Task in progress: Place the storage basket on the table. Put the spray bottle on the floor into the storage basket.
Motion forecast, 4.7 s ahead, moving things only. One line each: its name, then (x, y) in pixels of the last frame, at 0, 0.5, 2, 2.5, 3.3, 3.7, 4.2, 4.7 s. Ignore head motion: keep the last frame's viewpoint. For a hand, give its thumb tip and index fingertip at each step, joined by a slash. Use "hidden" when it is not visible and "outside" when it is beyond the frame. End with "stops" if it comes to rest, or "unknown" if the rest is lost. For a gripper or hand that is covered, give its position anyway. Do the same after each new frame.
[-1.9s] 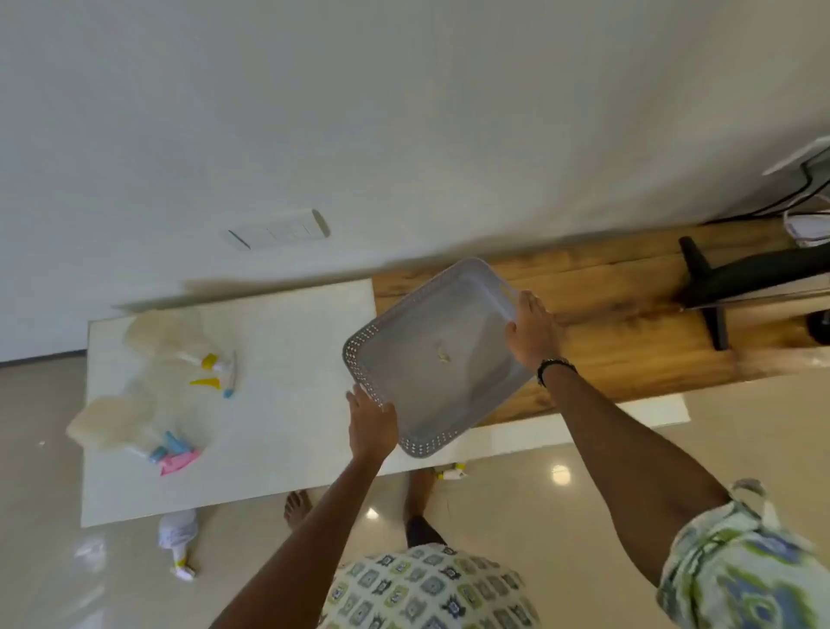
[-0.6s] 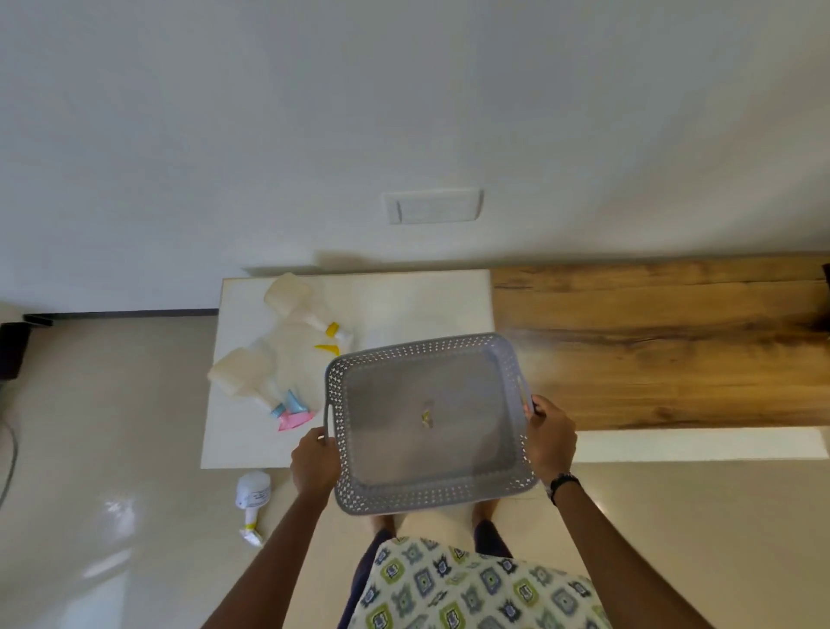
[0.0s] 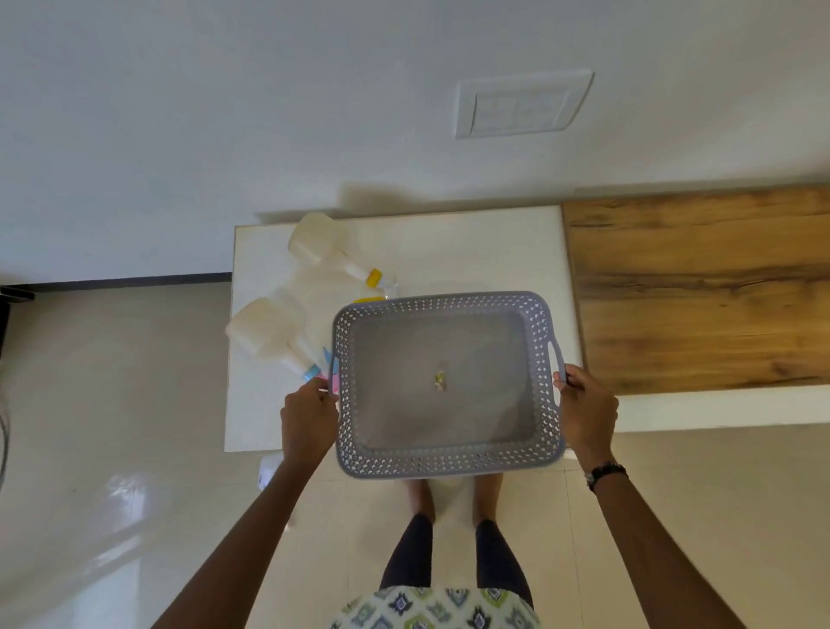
gray perforated storage basket: (446, 384) (451, 346) (447, 326) stops
spray bottle with yellow trigger and blue nozzle: (331, 249) (331, 249) (304, 240) (346, 209) (504, 275) (508, 274) stops
left hand: (327, 397)/(331, 392) (335, 355)/(338, 347) (329, 253)/(337, 238) (388, 222)/(385, 187) (505, 280)/(510, 257) (525, 269)/(518, 258) (402, 351)/(403, 329) (271, 356)/(217, 335)
right hand: (564, 380)/(555, 382) (563, 336)/(557, 333) (385, 244)/(381, 242) (422, 201)/(433, 176) (516, 281)/(528, 246) (521, 267)/(534, 230) (489, 359)/(509, 317) (318, 367)/(308, 346)

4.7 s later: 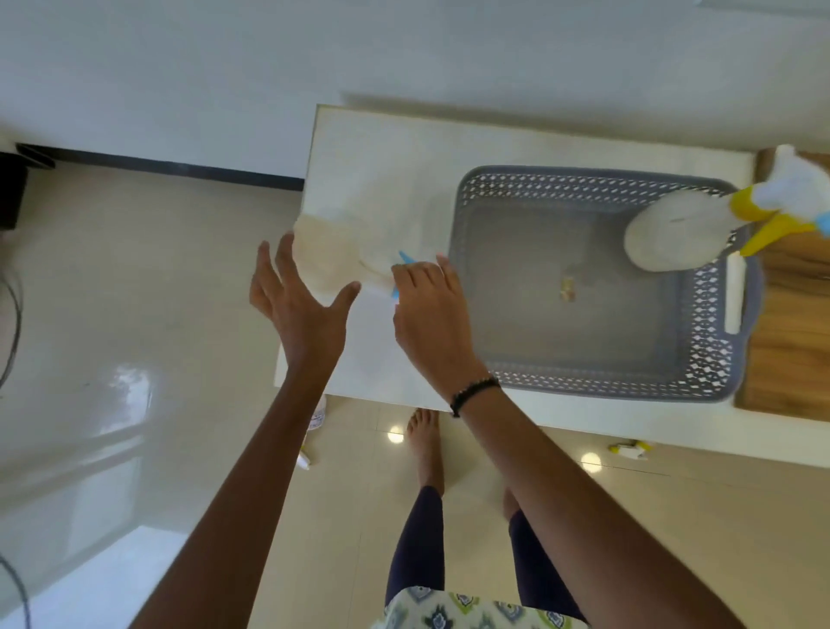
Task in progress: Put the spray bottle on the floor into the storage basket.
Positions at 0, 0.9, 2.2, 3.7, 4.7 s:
spray bottle with pink head and blue trigger: (340, 259) (458, 183) (595, 238) hidden hidden
white spray bottle with yellow nozzle: (629, 450) (629, 450) (629, 450) (629, 450) (665, 468)
left hand: (355, 280)/(290, 239) (456, 245)/(455, 174) (614, 250)/(610, 202) (668, 487)/(666, 477) (653, 499)/(647, 479)
right hand: (408, 306)/(401, 276) (451, 243)/(437, 255) (599, 264)/(631, 228) (694, 510)/(687, 498) (659, 491)/(653, 491)

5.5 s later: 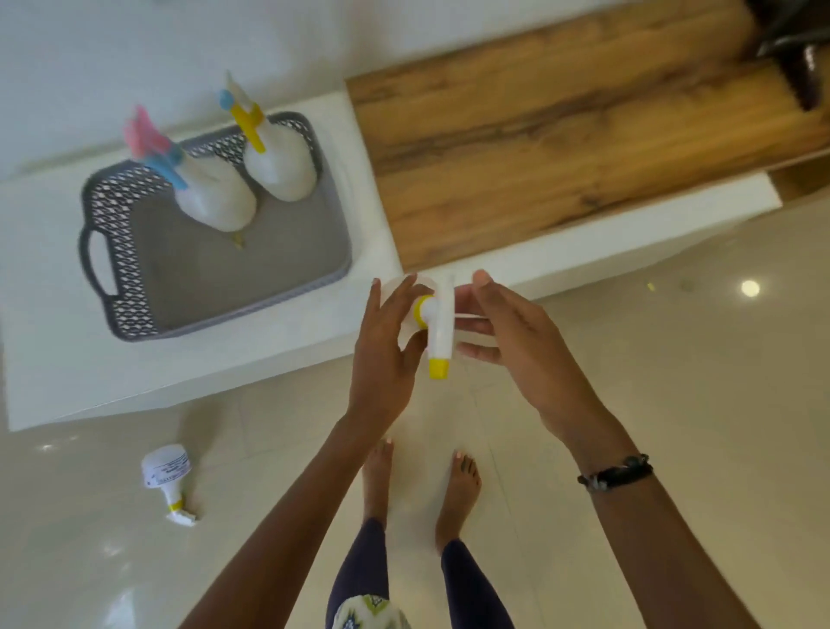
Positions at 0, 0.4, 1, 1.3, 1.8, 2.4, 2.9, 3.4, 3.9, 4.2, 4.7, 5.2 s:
white spray bottle with yellow nozzle: (418, 311) (206, 256) (126, 210) stops
printed spray bottle with yellow collar: (167, 472) (167, 472) (167, 472) (167, 472) (167, 472) (167, 472) (167, 472) (160, 474) (194, 477) (169, 494) (8, 499) (66, 326)
left hand: (425, 327)/(421, 282) (210, 267)/(187, 230) (112, 202)/(103, 185) (118, 196)/(112, 186) (120, 213)/(101, 190) (84, 471)/(87, 454) (114, 590)/(119, 577) (172, 537)/(174, 537) (166, 541)/(173, 539) (96, 563)/(106, 552) outside outside
right hand: (469, 282)/(446, 296) (208, 283)/(220, 229) (122, 225)/(122, 192) (129, 217)/(129, 185) (137, 228)/(136, 193) (139, 424)/(141, 404) (185, 544)/(179, 524) (159, 490)/(138, 459) (180, 500)/(187, 461) (147, 518)/(172, 480) (10, 500)/(35, 478) (72, 318)/(81, 305)

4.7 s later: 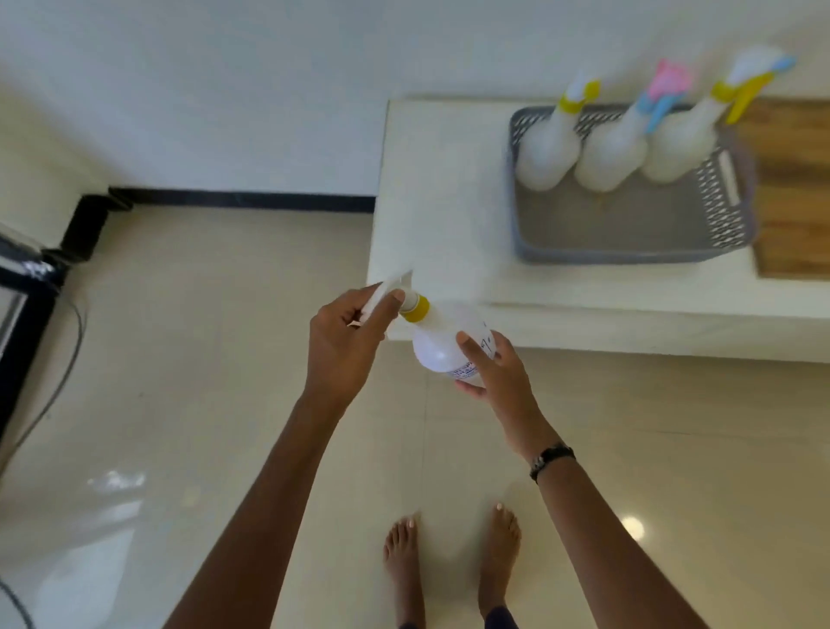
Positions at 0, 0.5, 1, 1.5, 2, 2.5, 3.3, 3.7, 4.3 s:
printed spray bottle with yellow collar: (449, 337) (646, 195) (734, 178) (707, 196) stops
left hand: (394, 292)/(401, 283) (706, 161)/(697, 111) (778, 159)/(776, 130) (729, 182)/(732, 160) (732, 194)/(717, 171) outside outside outside outside
right hand: (462, 337)/(470, 328) (700, 184)/(667, 182) (741, 183)/(771, 155) (726, 183)/(745, 165) (744, 211)/(763, 192) outside outside outside outside

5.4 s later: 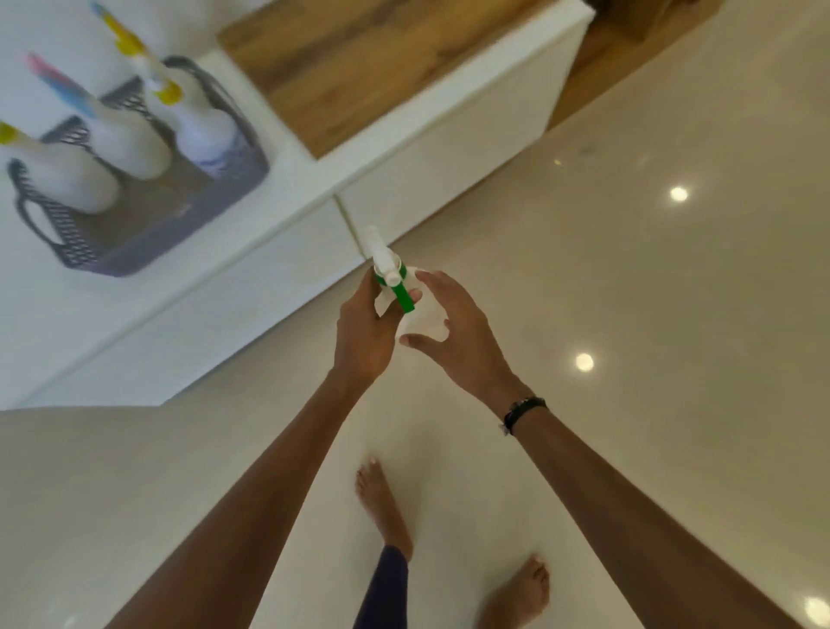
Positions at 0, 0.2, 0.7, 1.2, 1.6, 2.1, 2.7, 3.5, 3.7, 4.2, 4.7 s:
spray bottle with green trigger: (394, 288) (283, 246) (127, 158) (158, 170) stops
left hand: (414, 287)/(403, 266) (266, 224)/(255, 201) (91, 128)/(75, 105) (136, 150)/(119, 128) (137, 164)/(118, 138) (104, 205)/(87, 188) (180, 496)/(176, 479) outside outside outside outside
right hand: (403, 337)/(420, 273) (264, 262)/(280, 210) (90, 155)/(83, 115) (126, 161)/(128, 130) (131, 170)/(131, 138) (154, 190)/(153, 164) (202, 465)/(196, 447) outside outside outside outside

